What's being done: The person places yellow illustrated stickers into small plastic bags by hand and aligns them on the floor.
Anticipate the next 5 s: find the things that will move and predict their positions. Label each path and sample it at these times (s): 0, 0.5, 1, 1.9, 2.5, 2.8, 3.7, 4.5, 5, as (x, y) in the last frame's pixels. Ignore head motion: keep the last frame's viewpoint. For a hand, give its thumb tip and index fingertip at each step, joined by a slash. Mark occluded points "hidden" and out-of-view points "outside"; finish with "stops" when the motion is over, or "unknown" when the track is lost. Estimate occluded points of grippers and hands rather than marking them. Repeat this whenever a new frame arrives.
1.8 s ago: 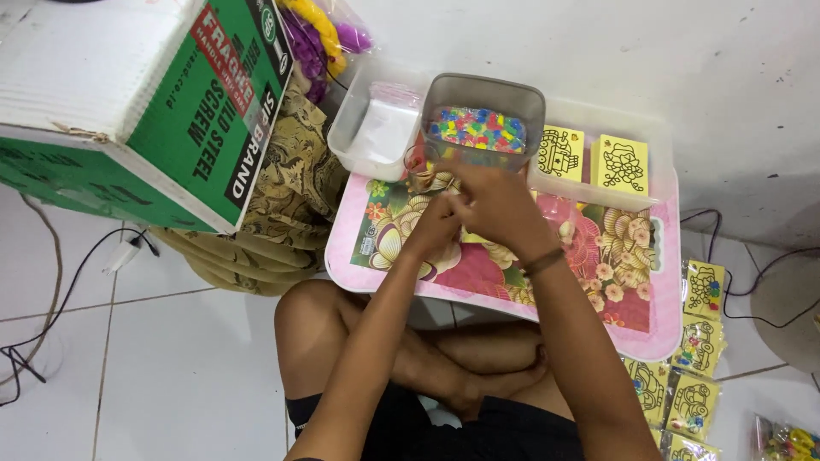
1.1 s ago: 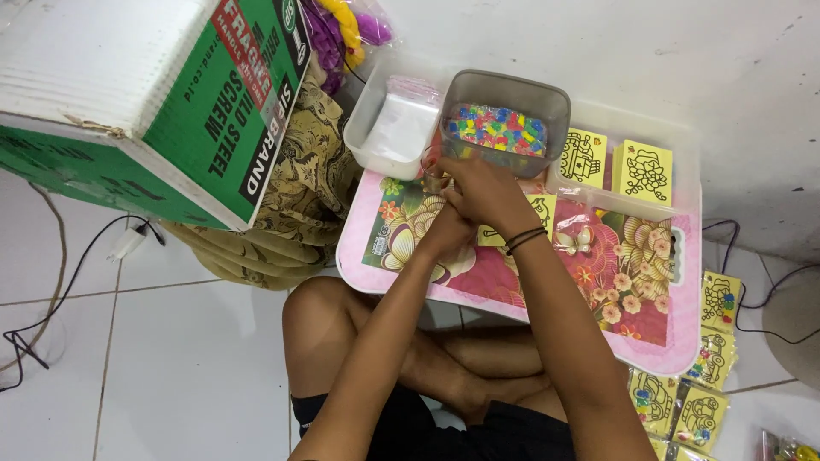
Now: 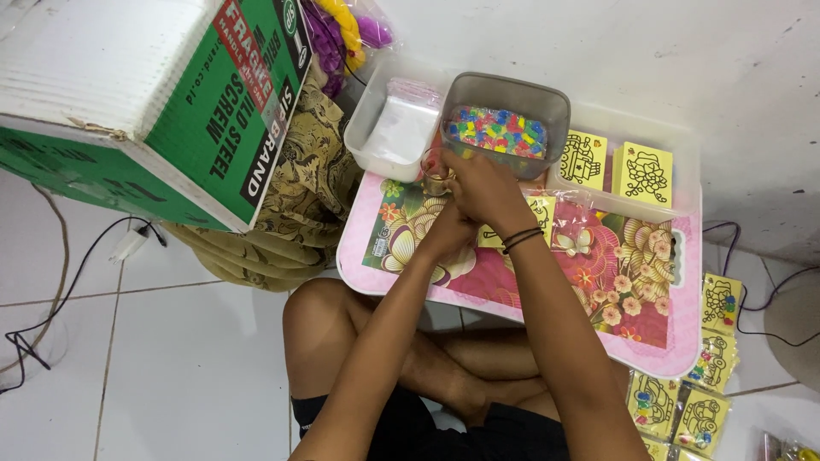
clear bag with yellow deer sticker: (530, 219) (504, 233) (516, 229) (513, 227) (515, 234) (518, 237) (522, 243) (543, 251) (547, 245)
left hand: (476, 227)/(487, 209) (488, 215)/(494, 218) (495, 220)/(488, 233) (487, 213)/(480, 230) (500, 218)/(484, 237) (497, 224)/(486, 242) (498, 230)/(482, 246) (522, 237)/(510, 256) (521, 232)/(505, 258)
right hand: (452, 185)/(449, 172) (456, 187)/(455, 184) (527, 206)/(526, 200) (623, 228)/(625, 232) (598, 241)/(600, 243) (589, 245)/(593, 246) (576, 253)/(581, 248) (563, 259)/(570, 252) (634, 229)/(593, 246)

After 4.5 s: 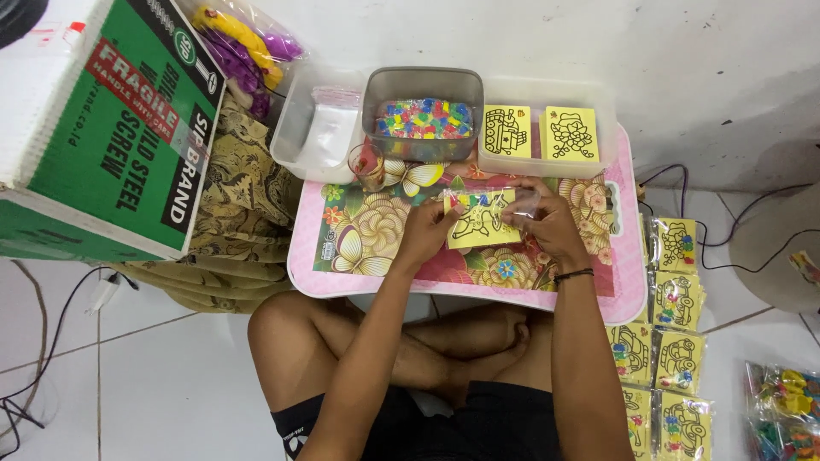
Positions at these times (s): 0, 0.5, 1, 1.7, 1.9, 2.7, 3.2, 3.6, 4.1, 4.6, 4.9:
clear bag with yellow deer sticker: (482, 218) (480, 210) (479, 206) (477, 194) (487, 196) (491, 226) (481, 225) (482, 226) (488, 227) stops
left hand: (461, 209)/(455, 229) (455, 203)/(447, 231) (456, 200)/(446, 230) (452, 192)/(453, 224) (459, 214)/(455, 222) (457, 200)/(450, 166) (451, 194)/(459, 179) (455, 194)/(462, 192) (454, 195)/(464, 190) (459, 204)/(461, 195) (460, 204)/(463, 195)
right hand: (501, 222)/(506, 213) (553, 179)/(521, 203) (517, 205)/(504, 199) (510, 200)/(555, 152) (524, 190)/(577, 150) (519, 198)/(537, 165) (508, 206)/(509, 197) (509, 204)/(511, 198) (514, 201)/(529, 185) (516, 201)/(524, 185) (513, 201)/(521, 176)

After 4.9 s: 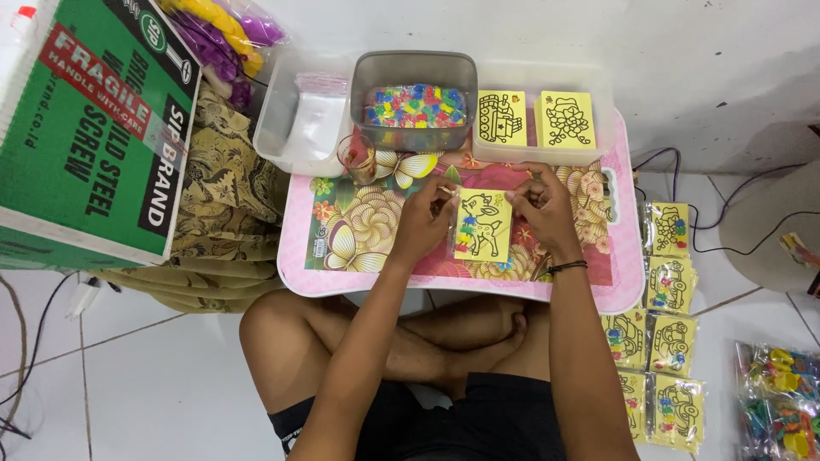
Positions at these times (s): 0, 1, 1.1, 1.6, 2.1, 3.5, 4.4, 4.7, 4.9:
clear bag with yellow deer sticker: (483, 225) (490, 212) (489, 212) (495, 206) (533, 220) (675, 329) (673, 265) (629, 213) (616, 201)
right hand: (508, 195)/(516, 169) (505, 193)/(515, 168) (502, 194)/(514, 170) (511, 195)/(511, 187) (552, 210)/(551, 202) (699, 323)/(697, 309) (691, 262)/(690, 244) (644, 215)/(648, 197) (615, 209)/(620, 194)

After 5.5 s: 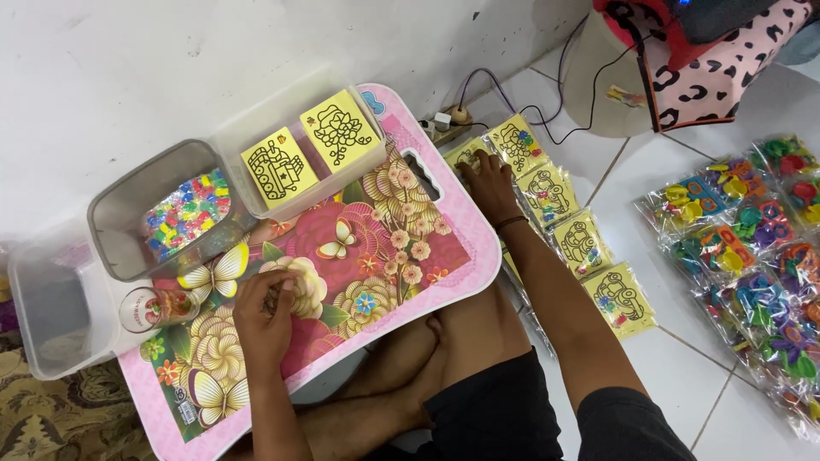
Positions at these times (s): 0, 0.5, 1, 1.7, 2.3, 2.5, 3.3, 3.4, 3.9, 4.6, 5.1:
clear bag with yellow deer sticker: (468, 159) (483, 182) stops
empty clear plastic bag: hidden hidden hidden hidden (72, 281) (72, 285) (144, 269) (192, 266) (264, 293) (283, 288) (293, 288)
left hand: (291, 280)/(296, 277) (291, 280)/(297, 276) (296, 286)/(304, 282) (286, 291)/(281, 282) (277, 302)/(275, 303) (282, 296)/(280, 302) (268, 293)/(284, 291) (249, 297)/(293, 287) (231, 295)/(248, 287) (273, 297)/(276, 291) (283, 295)/(288, 296)
right hand: (464, 180)/(461, 167) (485, 179)/(489, 151) (460, 141)/(444, 113) (106, 331)/(61, 328) (117, 327)/(114, 318) (117, 332)/(79, 322) (163, 260)/(161, 246) (231, 250)/(233, 238) (312, 294)/(316, 286) (300, 264)/(299, 246) (303, 265)/(296, 258)

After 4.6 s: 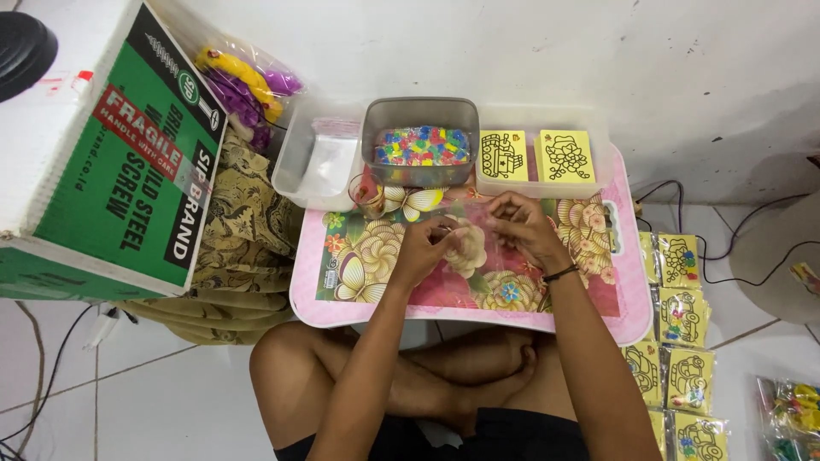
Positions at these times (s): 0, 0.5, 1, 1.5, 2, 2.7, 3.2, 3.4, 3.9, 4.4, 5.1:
empty clear plastic bag: (464, 233) (472, 237) (466, 241) (457, 251) (455, 242) (458, 237) (463, 239) (470, 233) (483, 239) (471, 236) (466, 233)
left hand: (459, 234)/(460, 231) (464, 237)/(467, 240) (459, 222)/(463, 225) (458, 225)/(455, 224) (453, 224)/(449, 227) (453, 224)/(451, 234) (457, 234)/(454, 231) (436, 206)/(456, 226) (457, 237)/(458, 230) (453, 232)/(449, 229) (456, 229)/(451, 230)
right hand: (490, 223)/(493, 210) (492, 225)/(486, 217) (491, 213)/(493, 217) (492, 209)/(490, 202) (480, 224)/(481, 200) (477, 227)/(478, 209) (478, 236)/(476, 226) (488, 227)/(493, 223) (489, 234)/(485, 219) (514, 210)/(492, 213) (499, 209)/(493, 221)

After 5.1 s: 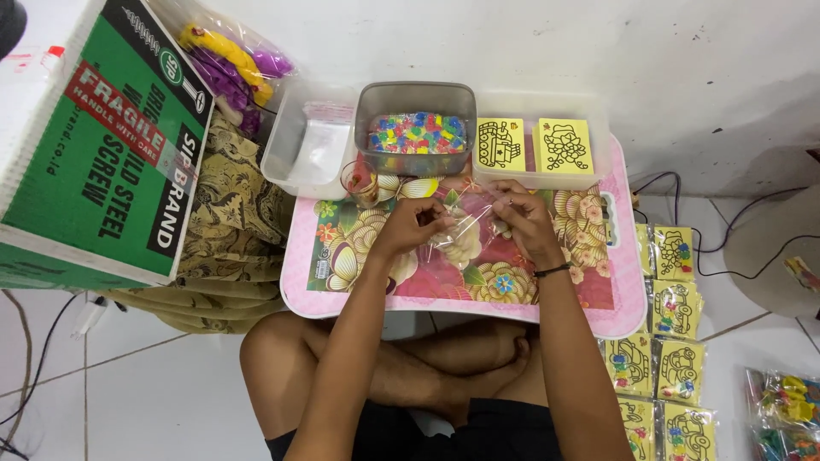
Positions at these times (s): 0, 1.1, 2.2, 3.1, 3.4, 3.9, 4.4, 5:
yellow sticker with grape-like drawing: (564, 146) (564, 146) (564, 146) (564, 146) (564, 146) (564, 146) (555, 135) (505, 140)
right hand: (495, 202)/(490, 214) (504, 196)/(485, 222) (509, 190)/(490, 206) (509, 198)/(495, 225) (513, 188)/(504, 216) (549, 170)/(544, 174) (546, 158)/(556, 147) (511, 156)/(537, 148)

